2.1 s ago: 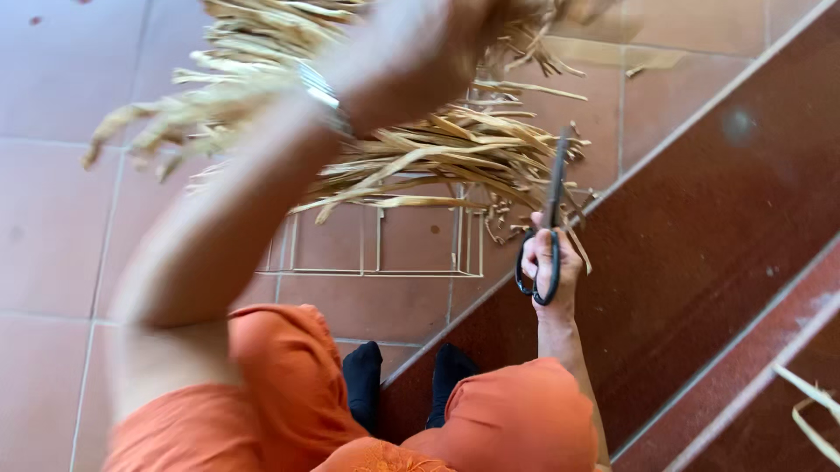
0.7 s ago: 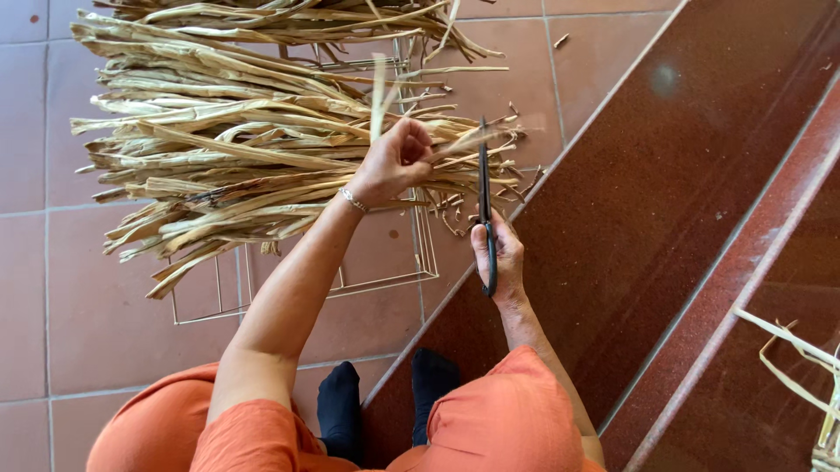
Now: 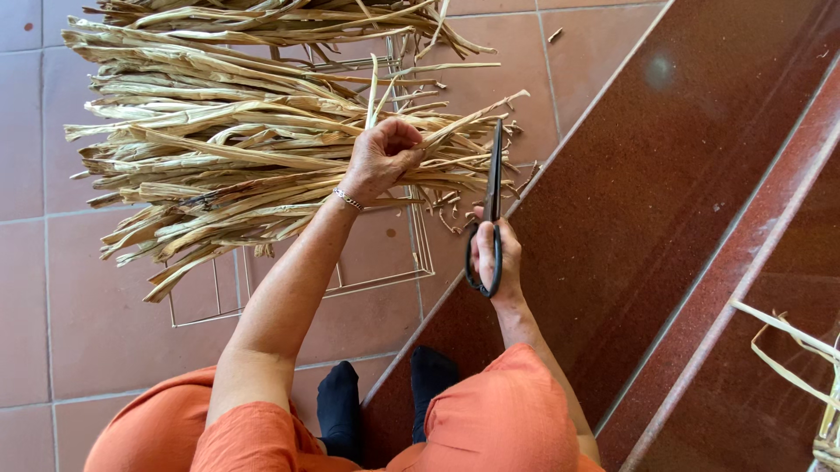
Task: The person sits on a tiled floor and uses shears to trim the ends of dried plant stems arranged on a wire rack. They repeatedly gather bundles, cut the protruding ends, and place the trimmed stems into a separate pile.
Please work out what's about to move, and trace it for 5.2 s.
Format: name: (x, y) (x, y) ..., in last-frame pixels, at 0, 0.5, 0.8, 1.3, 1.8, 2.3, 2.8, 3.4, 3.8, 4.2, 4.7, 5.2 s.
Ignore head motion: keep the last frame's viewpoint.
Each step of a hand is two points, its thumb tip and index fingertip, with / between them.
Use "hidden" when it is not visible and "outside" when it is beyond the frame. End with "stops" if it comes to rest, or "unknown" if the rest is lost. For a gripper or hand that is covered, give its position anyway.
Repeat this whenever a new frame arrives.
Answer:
black-handled metal shears: (491, 220) (505, 207) (525, 230) (496, 244) (484, 217) (523, 232) (494, 253) (466, 231) (491, 225) (500, 230) (481, 264) (521, 264)
handful of dried stems: (400, 147) (403, 148) (405, 153) (403, 150) (402, 151) (398, 156) (398, 147) (398, 151) (390, 151) (393, 146) (378, 128) (397, 157)
left hand: (423, 153)/(418, 140) (424, 153)/(425, 132) (431, 177)/(431, 153) (429, 162)/(425, 153) (427, 165)/(422, 154) (422, 186)/(419, 166) (410, 161)/(410, 161) (426, 169)/(421, 162) (411, 167)/(404, 153) (400, 161)/(394, 152) (395, 130)/(397, 116) (413, 193)/(415, 177)
right hand: (483, 226)/(474, 213) (506, 215)/(488, 205) (529, 235)/(508, 220) (489, 257)/(492, 226) (479, 222)/(470, 209) (528, 235)/(505, 224) (492, 262)/(481, 245) (460, 242)/(457, 222) (490, 232)/(477, 220) (499, 238)/(484, 227) (476, 278)/(476, 253) (520, 275)/(511, 253)

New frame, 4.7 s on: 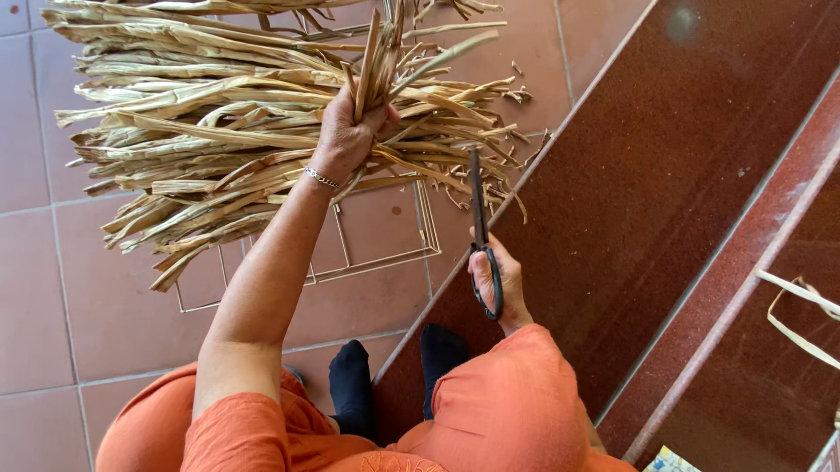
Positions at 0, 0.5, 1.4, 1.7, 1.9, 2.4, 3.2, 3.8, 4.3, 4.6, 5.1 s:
black-handled metal shears: (482, 243) (526, 238) (486, 250) (474, 205) (454, 198) (464, 189) (433, 227) (479, 241) (457, 254) (465, 239) (524, 248)
handful of dried stems: (367, 105) (391, 134) (375, 114) (374, 115) (377, 114) (379, 108) hidden hidden hidden hidden hidden
left hand: (386, 106)/(387, 91) (409, 172)/(410, 155) (395, 109)/(394, 120) (401, 123)/(401, 123) (402, 119)/(403, 113) (408, 113)/(408, 113) unknown
right hand: (476, 257)/(476, 231) (522, 252)/(512, 230) (487, 269)/(482, 230) (472, 218)/(475, 181) (465, 212)/(461, 179) (479, 193)/(462, 187) (472, 224)/(455, 209) (510, 241)/(495, 216) (473, 249)/(466, 209) (482, 235)/(466, 219) (543, 244)/(523, 233)

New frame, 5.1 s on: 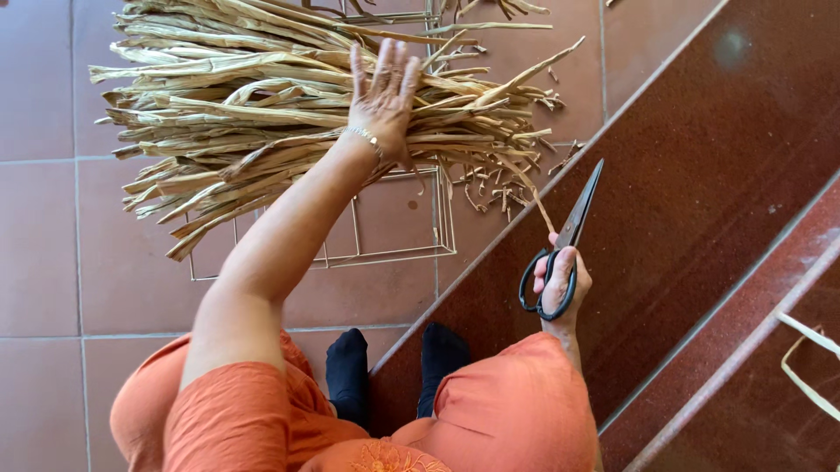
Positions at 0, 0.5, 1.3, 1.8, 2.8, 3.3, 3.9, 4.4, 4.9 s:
black-handled metal shears: (564, 245) (598, 263) (597, 235) (594, 243) stops
large bundle of dried stems: (322, 111) (328, 124) (320, 114) (322, 21) (196, 47) (493, 119) (777, 188) outside (798, 168)
left hand: (408, 171)/(409, 57) (412, 156)/(415, 95) (400, 157)/(409, 104) (363, 28)/outside unknown
right hand: (572, 249)/(551, 237) (585, 253)/(587, 259) (580, 258)/(611, 238) (456, 212)/(461, 189) outside unknown

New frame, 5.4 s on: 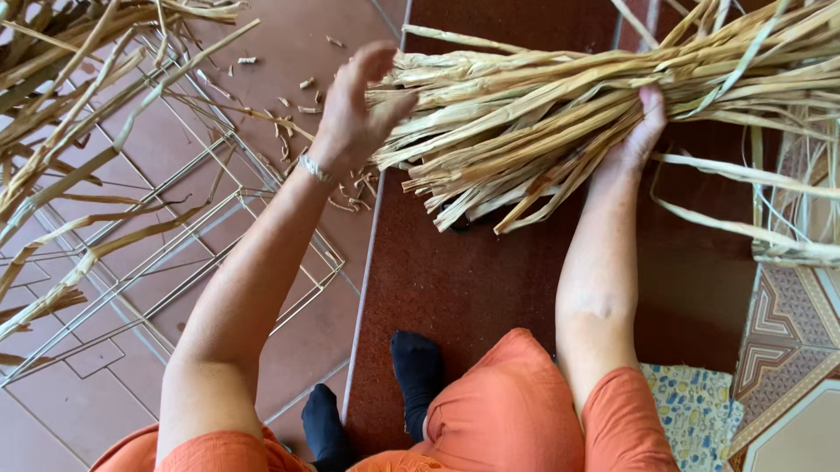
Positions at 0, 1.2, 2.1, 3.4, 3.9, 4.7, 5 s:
large bundle of dried stems: (630, 94) (642, 50) (495, 7) stops
small bundle of dried stems: hidden hidden outside (48, 224) (62, 256) (32, 266) (37, 251)
left hand: (416, 103)/(393, 43) (389, 177)/(388, 161) outside (55, 322)/(70, 311) (68, 291)/(69, 275) (42, 277)/(43, 252) (95, 280)/(92, 255)
right hand: (654, 81)/(639, 67) (692, 44)/(685, 28) (281, 262)/(272, 246) (71, 244)/(47, 214) (54, 272)/(49, 263) (50, 315)/(11, 248) outside

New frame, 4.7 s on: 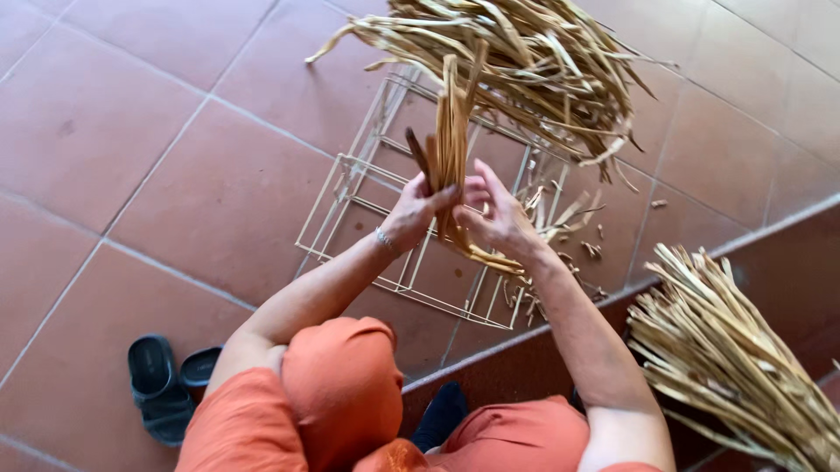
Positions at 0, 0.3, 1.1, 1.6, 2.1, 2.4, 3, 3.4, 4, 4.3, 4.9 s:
small bundle of dried stems: (450, 177) (476, 184) (477, 204) (462, 186) (472, 202) (461, 200) (459, 207) (448, 183) (538, 167) (539, 224) (545, 277)
left hand: (451, 188)/(457, 176) (462, 217)/(469, 204) (467, 195)/(477, 195) (472, 179)/(478, 181) (440, 157)/(440, 180) (379, 109)/(405, 129) (431, 211)/(472, 144) (401, 170)/(406, 168) (416, 149)/(428, 144) (422, 209)/(439, 185) (574, 293)/(610, 233)
right hand: (455, 217)/(468, 168) (504, 165)/(481, 152) (486, 186)/(474, 177) (472, 193)/(470, 146) (456, 216)/(452, 212) (450, 223)/(446, 215) (460, 205)/(455, 196) (511, 193)/(511, 203) (643, 174)/(650, 186) (627, 227)/(637, 249) (623, 266)/(629, 266)

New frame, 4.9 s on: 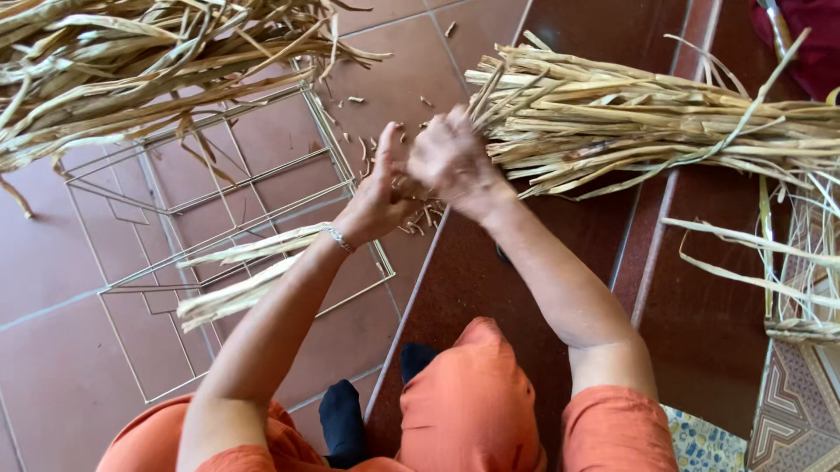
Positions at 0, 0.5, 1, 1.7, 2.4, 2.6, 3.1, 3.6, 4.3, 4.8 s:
black-handled metal shears: (509, 214) (509, 214) (502, 259) (434, 229) (460, 191) (474, 172) (478, 187) (475, 186) (468, 183) (511, 144)
small bundle of dried stems: (374, 216) (363, 192) (348, 201) (348, 203) (348, 198) (351, 198) (356, 203) (357, 204) (362, 210) (359, 216)
left hand: (415, 201)/(389, 126) (386, 161)/(393, 169) (372, 155)/(380, 161) (380, 164)/(370, 165) (369, 171)/(373, 174) (370, 177)/(372, 184) (369, 180)/(389, 187) (372, 183)/(388, 198) (378, 193)/(393, 206) (377, 200)/(391, 215)
right hand: (423, 143)/(422, 141) (511, 247)/(528, 229) (487, 271)/(507, 250) (435, 240)/(441, 209) (481, 202)/(450, 183) (486, 182)/(457, 171) (487, 198)/(466, 171) (476, 197)/(457, 185) (469, 192)/(453, 195) (513, 152)/(492, 135)

